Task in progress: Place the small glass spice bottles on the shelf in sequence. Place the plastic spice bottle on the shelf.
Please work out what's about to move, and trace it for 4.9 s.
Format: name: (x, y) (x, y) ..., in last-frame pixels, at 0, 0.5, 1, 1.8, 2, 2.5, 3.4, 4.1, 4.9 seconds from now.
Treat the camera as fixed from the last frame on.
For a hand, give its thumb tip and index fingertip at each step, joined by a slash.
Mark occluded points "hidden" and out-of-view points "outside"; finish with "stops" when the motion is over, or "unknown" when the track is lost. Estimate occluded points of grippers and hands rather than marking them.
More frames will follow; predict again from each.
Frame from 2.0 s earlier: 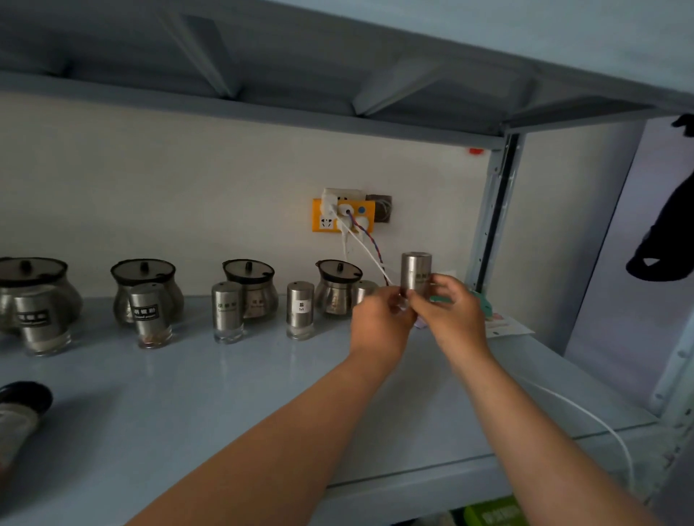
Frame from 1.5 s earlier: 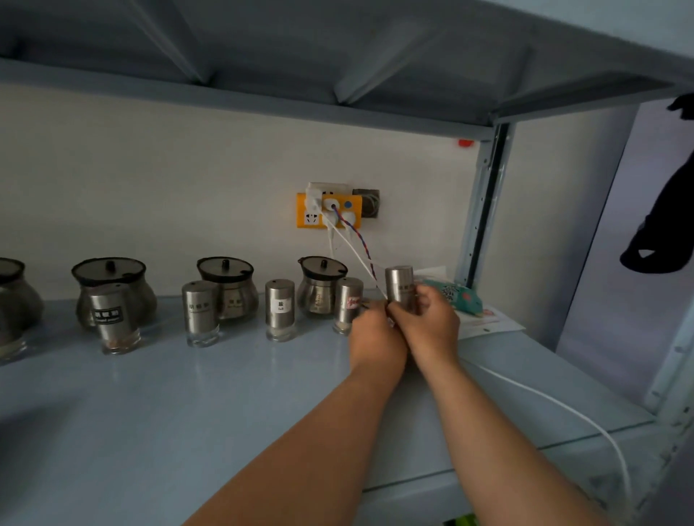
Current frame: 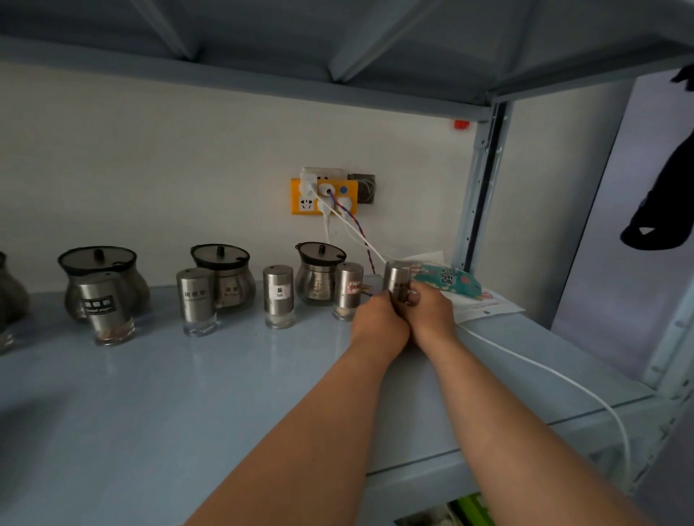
left hand: (393, 309)/(396, 300) (392, 312)/(395, 298) (395, 309)/(397, 305) (272, 315)/(281, 327) (163, 309)/(184, 302) outside outside outside outside
right hand: (392, 294)/(394, 294) (392, 292)/(393, 295) (394, 296)/(398, 293) (297, 301)/(293, 299) (193, 294)/(191, 286) outside outside outside unknown

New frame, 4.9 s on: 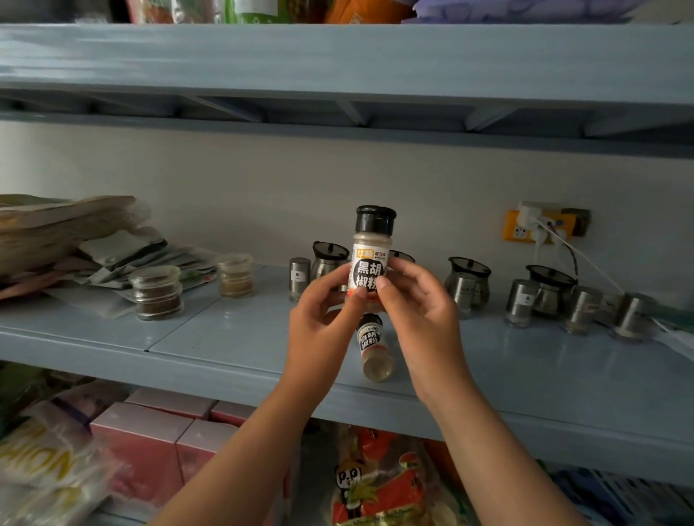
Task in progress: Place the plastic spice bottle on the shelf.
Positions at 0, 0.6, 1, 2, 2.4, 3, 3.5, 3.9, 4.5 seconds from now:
black pepper plastic bottle with black cap: (371, 255) (345, 274) (331, 289) (325, 296) stops
white pepper plastic bottle with black cap: (373, 347) (373, 347) (373, 347) (373, 347) (373, 347) (402, 314) (430, 300) (441, 290) (430, 285)
left hand: (363, 288)/(363, 261) (348, 288)/(343, 275) (332, 303)/(328, 293) (306, 288)/(292, 279) (325, 298)/(326, 290) (384, 308)/(388, 306) (431, 319)/(416, 293) (431, 304)/(432, 285) (423, 309)/(423, 282)
right hand: (379, 279)/(385, 259) (353, 288)/(352, 262) (329, 294)/(335, 296) (371, 290)/(369, 284) (354, 323)/(372, 317) (389, 301)/(409, 265) (418, 289)/(443, 251) (444, 272)/(457, 244) (438, 279)/(449, 239)

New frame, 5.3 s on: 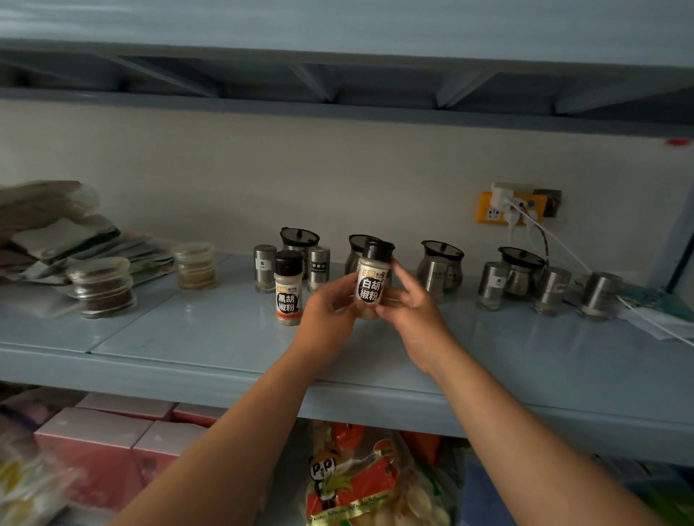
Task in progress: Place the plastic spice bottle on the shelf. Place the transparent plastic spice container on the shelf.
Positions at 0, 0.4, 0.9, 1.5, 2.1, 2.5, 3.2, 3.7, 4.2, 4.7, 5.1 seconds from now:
white pepper plastic bottle with black cap: (372, 280) (356, 286) stops
clear plastic jar of dark brown spice: (103, 286) (103, 286) (103, 286) (103, 286) (103, 286) (103, 286) (94, 282) (101, 283) (103, 286) (123, 279) (191, 286)
left hand: (362, 304)/(372, 274) (343, 318)/(358, 287) (329, 315)/(345, 292) (340, 316)/(350, 293) (332, 292)/(332, 279) (180, 278)/(181, 268) (94, 270)/(68, 252) (114, 280)/(78, 257) (115, 287)/(81, 262) (124, 279)/(95, 249) (201, 289)/(177, 255)
right hand: (374, 311)/(385, 262) (353, 316)/(371, 269) (358, 319)/(364, 271) (364, 321)/(368, 272) (341, 287)/(335, 285) (230, 284)/(227, 281) (80, 298)/(122, 255) (110, 302)/(125, 256) (111, 307)/(111, 259) (118, 301)/(129, 247) (160, 314)/(199, 247)

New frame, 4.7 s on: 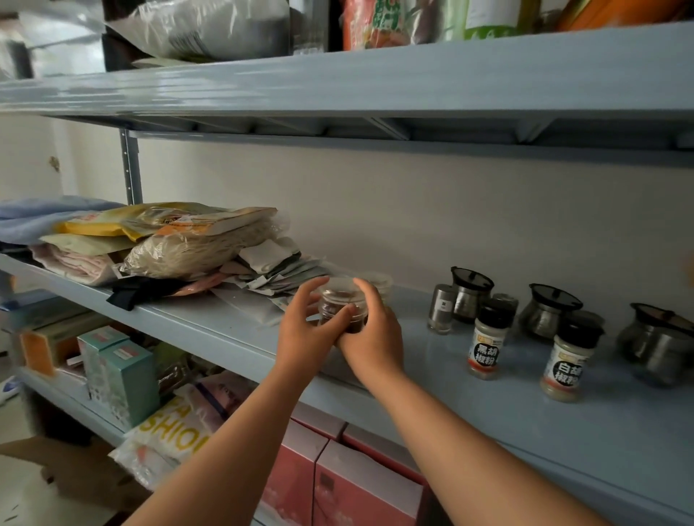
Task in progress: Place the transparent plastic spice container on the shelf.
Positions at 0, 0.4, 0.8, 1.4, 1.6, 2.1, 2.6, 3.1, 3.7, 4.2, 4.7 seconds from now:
clear plastic jar of dark brown spice: (343, 305) (419, 326) (564, 367) outside outside outside outside outside stops
left hand: (351, 306)/(332, 277) (439, 333)/(419, 296) (617, 385)/(564, 330) outside outside outside outside outside (495, 327)/(494, 316) (371, 305)/(354, 285) (380, 296)/(356, 270)
right hand: (341, 326)/(353, 276) (398, 351)/(434, 289) (547, 403)/(589, 328) outside outside outside outside outside (505, 366)/(514, 326) (386, 333)/(417, 290) (372, 303)/(401, 269)

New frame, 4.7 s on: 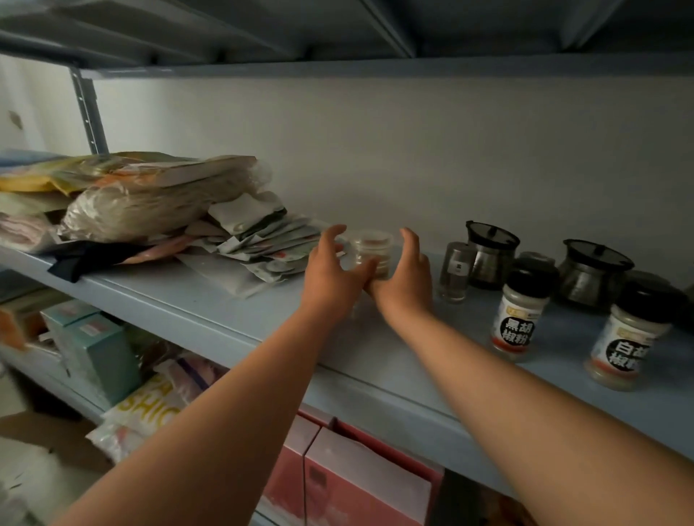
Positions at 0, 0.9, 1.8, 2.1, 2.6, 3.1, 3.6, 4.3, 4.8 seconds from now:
clear plastic jar of tan spice: (372, 255) (372, 264) (519, 322) outside outside outside outside outside outside
left hand: (376, 258)/(346, 226) (370, 261)/(351, 248) (556, 343)/(504, 293) outside outside outside outside outside outside
right hand: (366, 267)/(401, 224) (368, 271)/(395, 237) (571, 336)/(572, 281) outside outside outside outside outside outside

